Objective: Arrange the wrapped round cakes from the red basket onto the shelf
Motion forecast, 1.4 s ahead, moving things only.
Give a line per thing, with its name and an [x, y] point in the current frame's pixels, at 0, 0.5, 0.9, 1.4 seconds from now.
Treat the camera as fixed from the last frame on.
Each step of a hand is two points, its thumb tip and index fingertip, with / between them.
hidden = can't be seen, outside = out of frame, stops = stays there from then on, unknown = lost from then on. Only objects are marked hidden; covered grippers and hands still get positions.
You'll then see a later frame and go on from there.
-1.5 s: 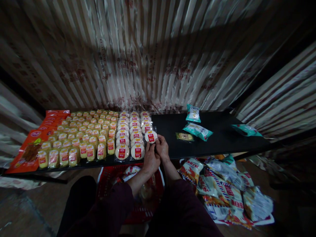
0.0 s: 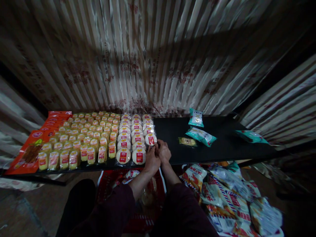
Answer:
left hand: [157, 157]/[156, 146] [155, 162]/[157, 152] [156, 169]/[158, 159] [155, 178]/[159, 171]
right hand: [156, 143]/[157, 141] [162, 151]/[161, 147] [159, 159]/[155, 155] [156, 176]/[153, 170]

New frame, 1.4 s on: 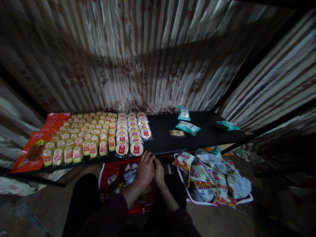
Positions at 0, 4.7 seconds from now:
left hand: [151, 163]/[155, 158] [133, 179]/[132, 177]
right hand: [152, 163]/[149, 159] [141, 178]/[141, 177]

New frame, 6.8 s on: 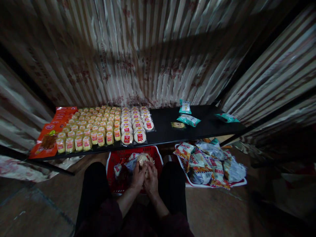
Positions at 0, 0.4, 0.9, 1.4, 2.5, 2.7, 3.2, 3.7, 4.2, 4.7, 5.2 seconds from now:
wrapped round white cake with red label: [143, 161] [141, 163] [143, 160] [147, 160] [155, 155] [157, 151] [156, 139] [155, 132] [153, 130] stops
right hand: [143, 171]/[144, 163] [148, 167]/[148, 160] [150, 164]/[150, 158] [151, 166]/[149, 159] [163, 157]/[160, 154] [164, 153]/[161, 150] [163, 141]/[161, 139] [161, 134]/[159, 133] [159, 132]/[158, 130] [157, 132]/[157, 131] [157, 132]/[156, 129]

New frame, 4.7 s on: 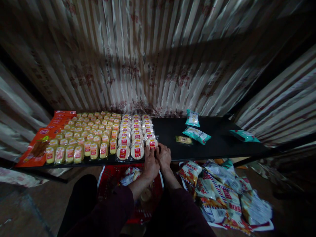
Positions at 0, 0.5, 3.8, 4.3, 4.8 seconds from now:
left hand: [155, 162]/[153, 148] [156, 160]/[155, 148] [132, 189]/[132, 185] [131, 179]/[131, 179] [133, 179]/[132, 178]

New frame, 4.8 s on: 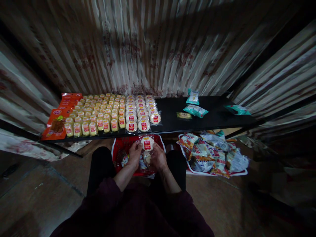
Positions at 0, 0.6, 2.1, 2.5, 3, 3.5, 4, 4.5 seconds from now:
wrapped round white cake with red label: [147, 144] [149, 143] [145, 145] [153, 145] [157, 137] [159, 129] [160, 123] [159, 122]
left hand: [143, 143]/[142, 144] [146, 144]/[144, 142] [143, 144]/[147, 143] [150, 149]/[149, 141] [151, 142]/[153, 134] [155, 137]/[156, 128] [159, 133]/[159, 124] [162, 135]/[160, 123]
right hand: [153, 143]/[151, 143] [155, 142]/[154, 139] [148, 150]/[147, 144] [156, 146]/[154, 142] [162, 138]/[162, 135] [164, 130]/[164, 127] [164, 124]/[163, 123] [163, 123]/[162, 122]

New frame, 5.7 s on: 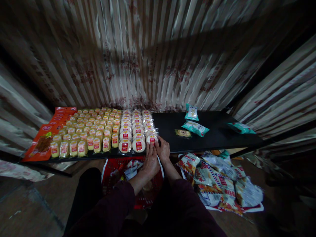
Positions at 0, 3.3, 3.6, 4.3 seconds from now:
wrapped round white cake with red label: hidden [144, 167] [143, 171] [140, 173]
right hand: [156, 141]/[157, 137] [144, 169]/[145, 168] [145, 170]/[144, 171] unknown

